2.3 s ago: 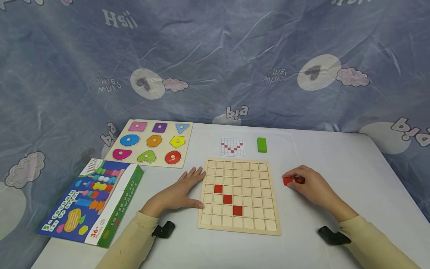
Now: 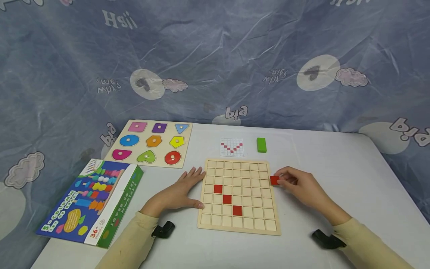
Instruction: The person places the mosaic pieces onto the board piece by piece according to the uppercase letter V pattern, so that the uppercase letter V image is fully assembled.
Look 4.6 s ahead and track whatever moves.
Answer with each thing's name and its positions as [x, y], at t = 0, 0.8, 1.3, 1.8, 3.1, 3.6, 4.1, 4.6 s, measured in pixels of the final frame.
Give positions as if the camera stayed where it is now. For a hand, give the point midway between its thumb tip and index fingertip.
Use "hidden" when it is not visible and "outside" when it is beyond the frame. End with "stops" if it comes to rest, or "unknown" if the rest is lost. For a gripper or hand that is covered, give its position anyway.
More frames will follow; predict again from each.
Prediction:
red square mosaic tile: [275, 180] [260, 180] [248, 180] [237, 180] [215, 179] [210, 179] stops
right hand: [282, 180] [267, 180] [256, 180] [244, 179] [220, 176] [217, 178] stops

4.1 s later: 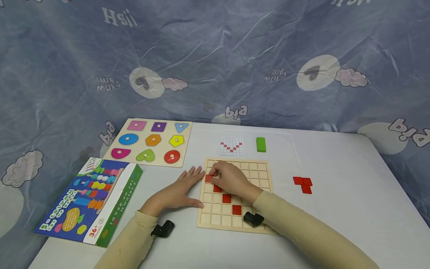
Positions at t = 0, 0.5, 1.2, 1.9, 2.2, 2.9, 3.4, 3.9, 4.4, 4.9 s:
right hand: [215, 179] [214, 179] [214, 179] [220, 179] [227, 180] [241, 184] [249, 186] [262, 188] [279, 189] [302, 187]

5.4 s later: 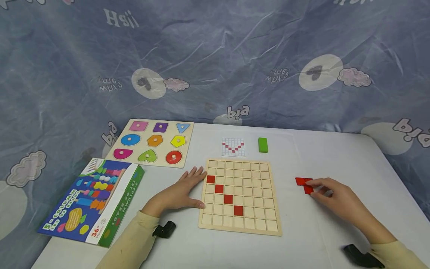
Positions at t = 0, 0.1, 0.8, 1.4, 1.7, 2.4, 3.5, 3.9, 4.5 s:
red square mosaic tile: [309, 190] [308, 191] [302, 193] [302, 194] [300, 194] [295, 192] [280, 195] [275, 196] [265, 199]
right hand: [314, 191] [314, 192] [308, 194] [305, 195] [305, 195] [301, 192] [288, 194] [282, 195] [272, 199]

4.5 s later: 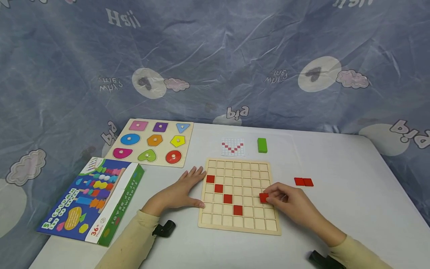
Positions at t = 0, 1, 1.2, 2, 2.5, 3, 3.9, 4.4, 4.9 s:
red square mosaic tile: [264, 198] [250, 201] stops
right hand: [271, 198] [257, 201] [255, 202] [255, 202] [252, 202] [252, 202] [252, 200] [257, 201] [269, 198]

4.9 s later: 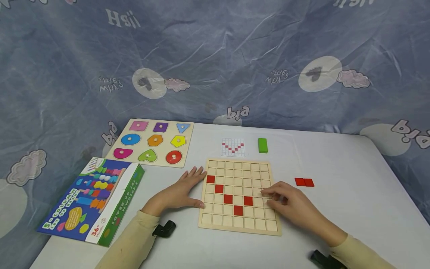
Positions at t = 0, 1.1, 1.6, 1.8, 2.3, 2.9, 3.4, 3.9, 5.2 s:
red square mosaic tile: [300, 182] [300, 182] [299, 182] [299, 182] [292, 186] [292, 188] [291, 188] [289, 187] [273, 190]
right hand: [270, 199] [299, 184] [305, 182] [305, 183] [297, 187] [296, 189] [294, 190] [293, 187] [280, 191]

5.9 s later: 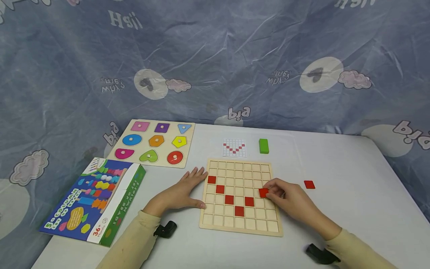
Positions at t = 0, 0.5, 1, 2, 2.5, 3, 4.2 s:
right hand: [271, 193] [267, 193] [266, 194] [264, 195] [264, 193] [272, 193] [308, 186]

